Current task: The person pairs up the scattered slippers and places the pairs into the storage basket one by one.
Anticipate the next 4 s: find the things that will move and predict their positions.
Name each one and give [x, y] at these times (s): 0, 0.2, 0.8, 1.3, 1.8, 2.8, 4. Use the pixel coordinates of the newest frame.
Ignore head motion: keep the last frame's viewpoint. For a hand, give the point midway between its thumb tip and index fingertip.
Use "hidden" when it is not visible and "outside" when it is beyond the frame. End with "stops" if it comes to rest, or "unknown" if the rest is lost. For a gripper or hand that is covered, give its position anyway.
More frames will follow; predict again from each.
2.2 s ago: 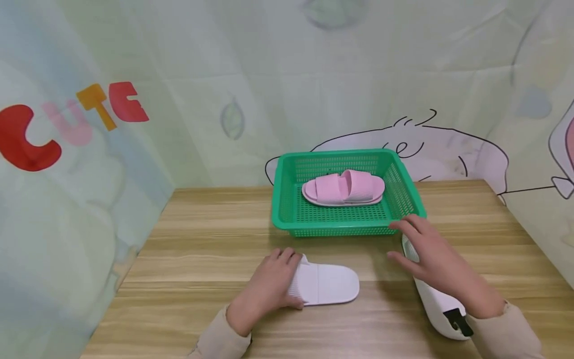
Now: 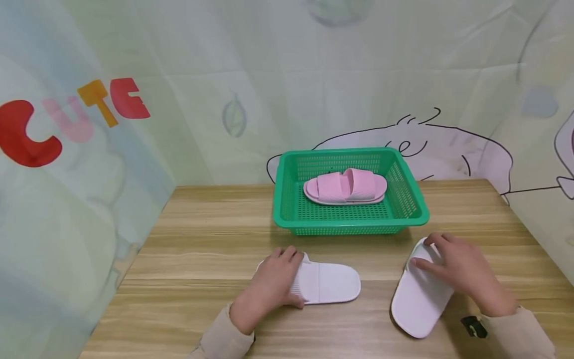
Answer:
white slipper: [310, 282] [310, 283] [310, 283] [310, 282] [309, 282] [314, 275] [332, 267]
white slipper: [425, 285] [424, 286] [424, 287] [416, 285] [408, 287] [405, 288] [393, 281]
left hand: [292, 279] [292, 280] [292, 281] [292, 281] [292, 280] [294, 270] [312, 261]
right hand: [405, 253] [406, 246] [425, 265] [417, 272] [407, 281] [403, 282] [383, 275]

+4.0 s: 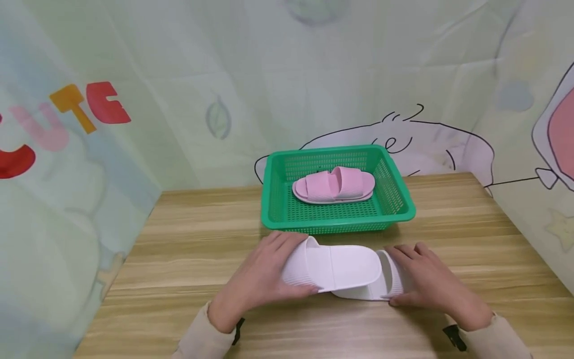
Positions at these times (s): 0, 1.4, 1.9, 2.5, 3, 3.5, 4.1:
white slipper: [321, 267] [310, 263] [305, 268] [306, 271] [309, 272] [315, 271] [320, 275]
white slipper: [381, 278] [377, 296] [375, 274] [365, 272] [361, 271] [360, 270] [356, 272]
left hand: [302, 262] [291, 259] [297, 266] [302, 271] [306, 271] [311, 268] [317, 273]
right hand: [373, 272] [376, 287] [376, 271] [368, 267] [360, 266] [353, 264] [343, 266]

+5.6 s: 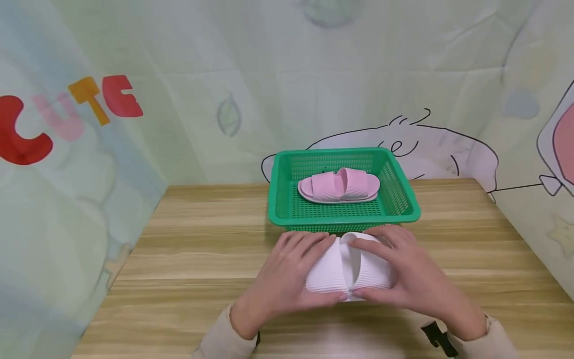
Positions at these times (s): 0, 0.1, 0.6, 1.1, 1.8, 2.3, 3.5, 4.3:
white slipper: [331, 267] [334, 265] [352, 254] [355, 231] [337, 195] [331, 190] [331, 207] [331, 207]
white slipper: [362, 265] [365, 263] [382, 254] [384, 232] [361, 195] [354, 189] [352, 203] [351, 205]
left hand: [327, 266] [325, 263] [298, 246] [287, 249] stops
right hand: [340, 267] [344, 263] [364, 255] [369, 234] [348, 198] [338, 190] [336, 200] [336, 201]

